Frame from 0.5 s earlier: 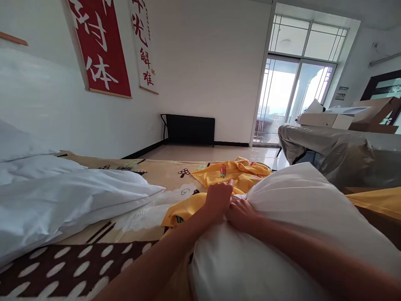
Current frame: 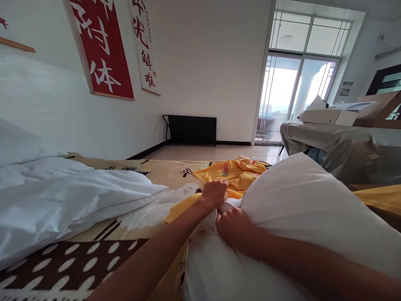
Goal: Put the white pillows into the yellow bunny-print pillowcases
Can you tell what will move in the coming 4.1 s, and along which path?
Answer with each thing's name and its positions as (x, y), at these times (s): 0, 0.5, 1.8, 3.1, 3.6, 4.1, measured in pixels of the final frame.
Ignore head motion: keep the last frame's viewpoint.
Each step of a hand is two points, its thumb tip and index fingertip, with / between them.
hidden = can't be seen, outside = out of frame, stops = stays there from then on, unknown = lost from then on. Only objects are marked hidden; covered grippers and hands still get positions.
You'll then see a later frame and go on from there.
white pillow: (291, 226) hidden hidden hidden (293, 223) (283, 214)
yellow bunny-print pillowcase: (185, 213) (191, 211) (191, 262) (185, 227) (205, 220) (208, 209)
left hand: (224, 193)/(226, 189) (238, 186)/(240, 184) (215, 223)/(219, 211) (254, 191)/(257, 188) (192, 193)/(188, 199) (196, 198)/(195, 199)

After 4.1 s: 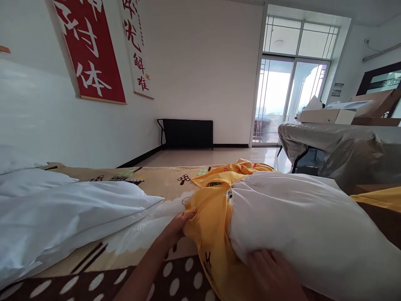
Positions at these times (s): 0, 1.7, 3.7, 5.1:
white pillow: (301, 227) (296, 234) (276, 218) (278, 216)
yellow bunny-print pillowcase: (212, 224) (209, 243) (214, 222) (211, 243)
left hand: (197, 211)/(196, 212) (187, 216)/(185, 217) unknown
right hand: (257, 263)/(248, 260) (219, 246)/(223, 241) (185, 245)/(191, 249) (195, 207)/(181, 208)

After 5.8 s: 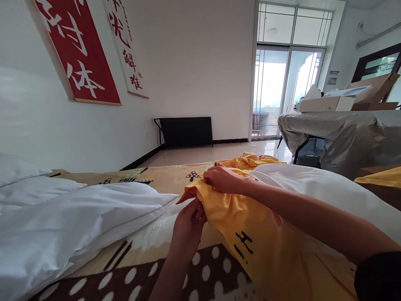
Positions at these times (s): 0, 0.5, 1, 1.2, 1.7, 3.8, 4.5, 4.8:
white pillow: (310, 192) (315, 196) (315, 194) (314, 192) (316, 195) (312, 196) (313, 196) (314, 201)
yellow bunny-print pillowcase: (247, 226) (253, 229) (251, 231) (246, 225) (247, 229) (243, 234) stops
right hand: (211, 182)/(210, 186) (208, 193)/(214, 198) (211, 202)/(215, 201) (215, 188)/(220, 188) (210, 201)/(214, 200) (201, 196)/(208, 199) (204, 190)/(210, 197) (202, 197)/(208, 203)

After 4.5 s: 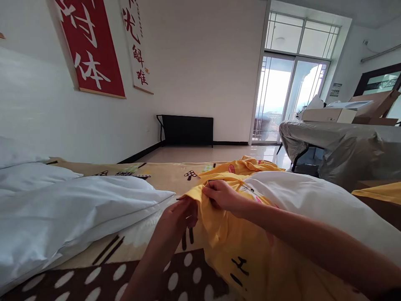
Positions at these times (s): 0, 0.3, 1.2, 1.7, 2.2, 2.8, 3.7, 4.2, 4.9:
white pillow: (310, 205) (311, 210) (298, 218) (299, 216) (302, 216) (308, 225) (301, 223) (298, 231) (308, 233)
yellow bunny-print pillowcase: (238, 238) (235, 238) (210, 235) (218, 236) (218, 233) (228, 235) (220, 243) (225, 235) (224, 233)
left hand: (196, 200)/(193, 210) (201, 210)/(200, 209) (169, 224)/(171, 223) (162, 215)/(164, 210) (160, 214)/(166, 208) (161, 215)/(165, 211) (165, 207)/(162, 206) (160, 202)/(158, 199) (169, 220)/(168, 220)
right hand: (202, 190)/(207, 197) (200, 197)/(205, 203) (242, 250)/(236, 240) unknown

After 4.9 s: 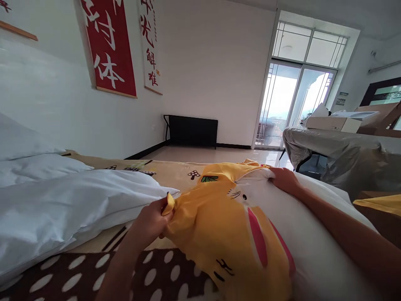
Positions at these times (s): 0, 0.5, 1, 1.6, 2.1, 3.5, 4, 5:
white pillow: (307, 234) (305, 191) (314, 208) (332, 221) (341, 220) (331, 223) (328, 222) (361, 204)
yellow bunny-print pillowcase: (226, 230) (237, 188) (244, 199) (255, 217) (265, 211) (265, 209) (251, 206) (267, 211)
left hand: (177, 214)/(175, 213) (188, 197)/(185, 189) (196, 192)/(192, 178) (207, 209)/(204, 223) (231, 231)/(218, 189) (229, 217)/(220, 206) (205, 207)/(208, 209) (201, 201)/(203, 207)
right hand: (271, 178)/(268, 176) (295, 176)/(285, 170) (308, 199)/(295, 182) (261, 178)/(259, 184) (269, 167)/(266, 172) (279, 163)/(278, 164) (288, 175)/(289, 180) (329, 233)/(345, 243)

